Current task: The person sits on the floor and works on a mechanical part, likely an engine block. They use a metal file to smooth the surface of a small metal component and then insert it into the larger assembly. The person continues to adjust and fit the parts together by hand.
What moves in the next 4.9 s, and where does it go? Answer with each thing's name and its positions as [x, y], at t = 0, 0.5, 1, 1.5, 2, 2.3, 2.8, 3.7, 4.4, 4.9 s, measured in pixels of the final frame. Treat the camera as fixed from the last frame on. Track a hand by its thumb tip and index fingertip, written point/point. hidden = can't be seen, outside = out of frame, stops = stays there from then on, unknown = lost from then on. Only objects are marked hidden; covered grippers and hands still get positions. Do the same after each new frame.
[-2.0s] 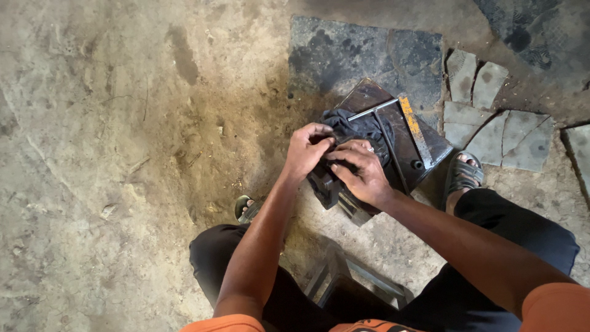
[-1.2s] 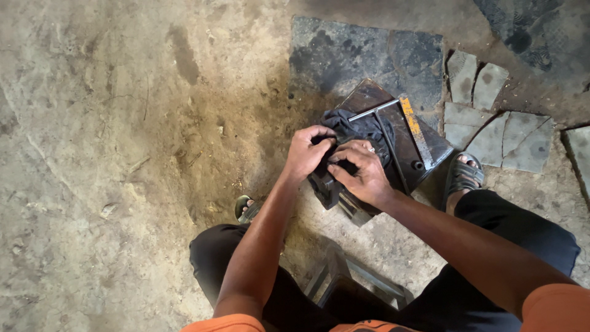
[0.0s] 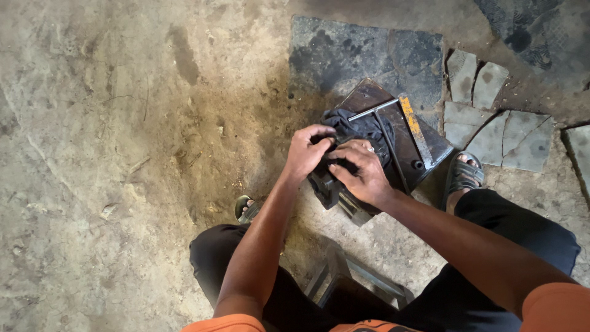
small gray metal component: [331, 146] [332, 145] [331, 142] [329, 133] stops
left hand: [329, 141]/[332, 132] [330, 141]/[331, 134] [326, 139]/[331, 132] [331, 166]/[326, 155] [331, 164]/[331, 153] stops
right hand: [333, 168]/[333, 157] [332, 170]/[333, 157] [334, 164]/[335, 154] [343, 135]/[340, 132] [339, 134]/[337, 131] [340, 133]/[335, 130] [338, 134]/[334, 132] stops

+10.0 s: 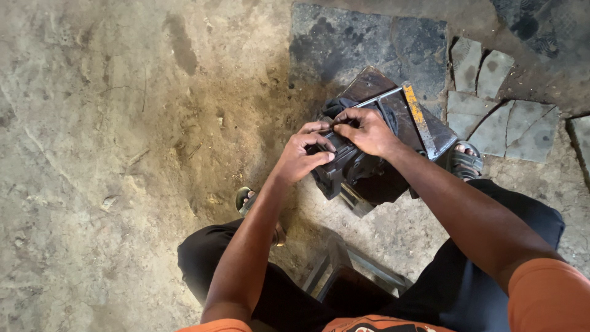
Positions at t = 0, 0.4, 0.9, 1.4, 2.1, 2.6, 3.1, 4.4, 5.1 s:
small gray metal component: [328, 122] [327, 122] [328, 122] [328, 122] [327, 123] [325, 124] [342, 116] [329, 122] [331, 122]
left hand: [331, 159]/[332, 151] [329, 161]/[331, 148] [333, 159]/[331, 150] [332, 159]/[332, 151] [332, 159]/[330, 150] [329, 157]/[331, 151] [335, 139]/[333, 130] [334, 162]/[340, 152] [337, 161]/[335, 150]
right hand: [338, 129]/[337, 125] [338, 129]/[337, 123] [337, 128]/[338, 125] [337, 129]/[338, 125] [338, 128]/[337, 123] [334, 128]/[336, 122] [354, 114]/[356, 103] [340, 129]/[345, 127] [340, 129]/[343, 124]

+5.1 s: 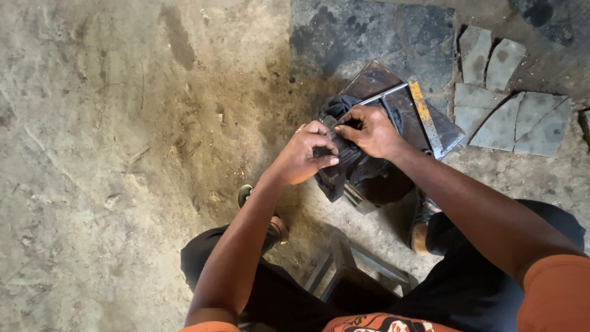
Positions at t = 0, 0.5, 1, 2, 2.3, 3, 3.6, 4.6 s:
left hand: [336, 165]/[334, 154] [337, 166]/[334, 155] [335, 164]/[339, 153] [336, 164]/[337, 152] [336, 162]/[336, 151] [335, 162]/[336, 151] [319, 137]/[314, 132] [319, 139]/[315, 134]
right hand: [340, 131]/[343, 125] [340, 131]/[341, 125] [337, 129]/[345, 126] [340, 128]/[341, 120] [340, 129]/[341, 123] [336, 126]/[342, 123] [350, 142]/[352, 138] [352, 141]/[358, 137]

